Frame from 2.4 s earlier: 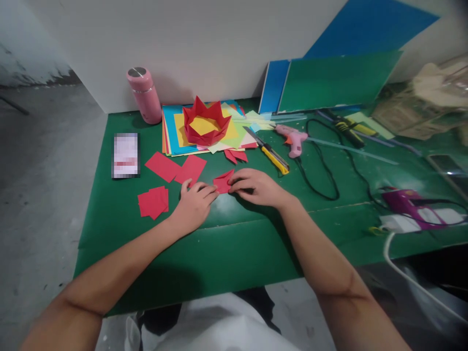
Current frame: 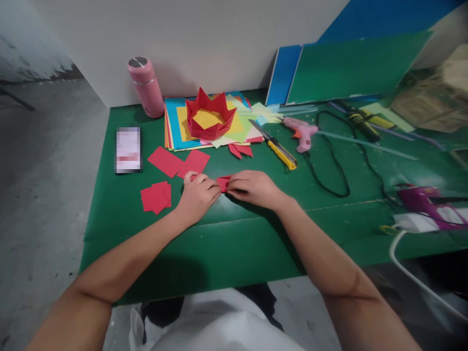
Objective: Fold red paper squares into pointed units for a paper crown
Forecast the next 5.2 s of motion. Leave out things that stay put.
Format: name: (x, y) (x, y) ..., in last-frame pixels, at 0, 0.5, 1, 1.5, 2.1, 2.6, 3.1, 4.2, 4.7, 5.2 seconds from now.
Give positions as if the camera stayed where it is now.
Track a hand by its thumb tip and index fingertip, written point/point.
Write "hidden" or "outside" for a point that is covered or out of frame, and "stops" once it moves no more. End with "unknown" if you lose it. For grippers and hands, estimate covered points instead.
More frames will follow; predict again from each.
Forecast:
folded red paper unit: (224, 183) (224, 184) (223, 185) (224, 184) (223, 184) (224, 184) (224, 183) (223, 184) (224, 183) (231, 190)
left hand: (222, 190)/(223, 192) (220, 190)/(222, 193) (221, 188)/(219, 193) (222, 190)/(218, 194) (221, 190)/(217, 194) (221, 189)/(219, 193) (221, 187)/(222, 192) (211, 193)/(219, 199) (214, 197)/(225, 194) (213, 200)/(225, 194)
right hand: (227, 191)/(227, 192) (227, 191)/(226, 194) (227, 190)/(226, 191) (229, 188)/(231, 190) (228, 189)/(233, 190) (229, 189)/(234, 191) (228, 189)/(234, 191) (230, 188)/(233, 187) (229, 189)/(225, 190) (231, 182)/(223, 180)

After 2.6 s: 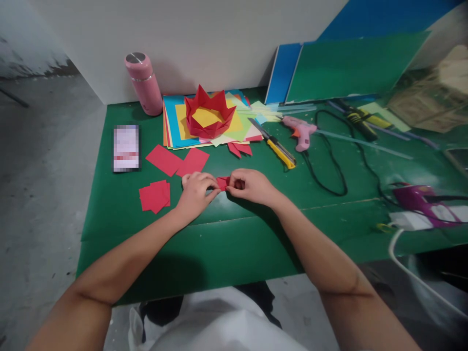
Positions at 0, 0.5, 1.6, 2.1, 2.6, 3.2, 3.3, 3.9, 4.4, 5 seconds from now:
folded red paper unit: (223, 182) (223, 182) (222, 183) (222, 182) (230, 188) (231, 189) stops
left hand: (220, 188)/(218, 191) (220, 186)/(221, 191) (210, 192)/(218, 198) stops
right hand: (228, 188)/(233, 190) (227, 188)/(232, 189) (229, 187)/(232, 186) (228, 187)/(223, 189) (230, 180)/(222, 178) (229, 181)/(228, 183) (229, 181)/(229, 183) (228, 185)/(226, 188) stops

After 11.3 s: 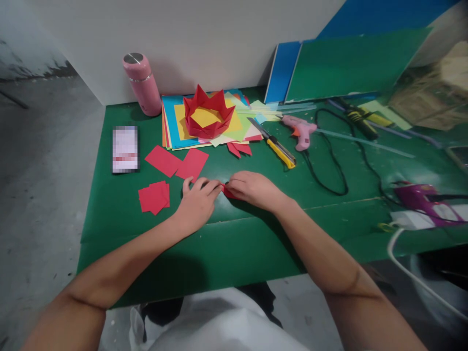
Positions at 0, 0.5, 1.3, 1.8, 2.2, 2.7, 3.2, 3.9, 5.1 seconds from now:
folded red paper unit: (230, 192) (229, 192) (232, 194) (232, 193) (232, 191) (232, 190) (232, 189) (224, 185) (226, 183)
right hand: (227, 189)/(228, 190) (226, 190)/(229, 190) (232, 189)/(227, 190) (234, 188)/(234, 193) (236, 191)/(238, 195) (226, 196)/(222, 186) (224, 197)/(222, 186) (230, 187)/(222, 184) (231, 189)/(227, 189)

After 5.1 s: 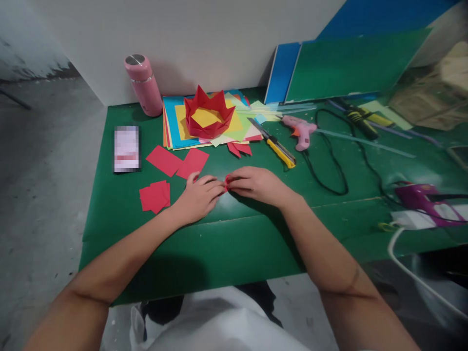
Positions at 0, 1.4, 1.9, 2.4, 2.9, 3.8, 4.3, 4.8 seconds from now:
folded red paper unit: (227, 182) (223, 188) (222, 188) (222, 188) (226, 185) (231, 175) stops
left hand: (219, 195)/(226, 193) (222, 190)/(218, 193) (222, 188)/(217, 193) (221, 189)/(217, 193) (221, 189)/(220, 192) (220, 186)/(219, 189) (225, 185)/(216, 189) (222, 184)/(212, 189)
right hand: (232, 188)/(228, 189) (225, 190)/(224, 192) (225, 187)/(223, 190) (224, 186)/(224, 190) (227, 187)/(229, 186) (234, 178)/(231, 163) (219, 180)/(221, 183) (223, 177)/(221, 188)

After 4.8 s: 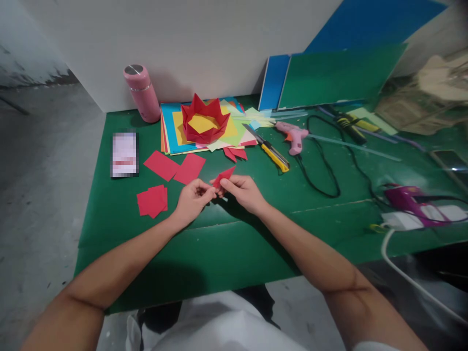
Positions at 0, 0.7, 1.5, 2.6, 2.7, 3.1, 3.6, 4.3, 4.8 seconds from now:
folded red paper unit: (224, 177) (225, 181) (228, 177) (221, 159) (221, 158) (221, 154) stops
red paper rectangle: (189, 170) (189, 170) (189, 170) (192, 168) (194, 169) (205, 186) (208, 190) (210, 187) (215, 187)
left hand: (219, 188)/(209, 193) (220, 184)/(213, 192) (214, 189)/(212, 192) (212, 196)/(201, 175) (212, 196)/(205, 175) (212, 197)/(214, 186) (211, 193)/(205, 178) (202, 185)/(201, 167) (212, 189)/(203, 160)
right hand: (219, 181)/(218, 192) (221, 186)/(215, 195) (221, 180)/(221, 178) (221, 171)/(220, 159) (222, 170)/(219, 163) (225, 170)/(218, 160) (219, 196)/(210, 183) (222, 190)/(214, 186) (226, 184)/(228, 163)

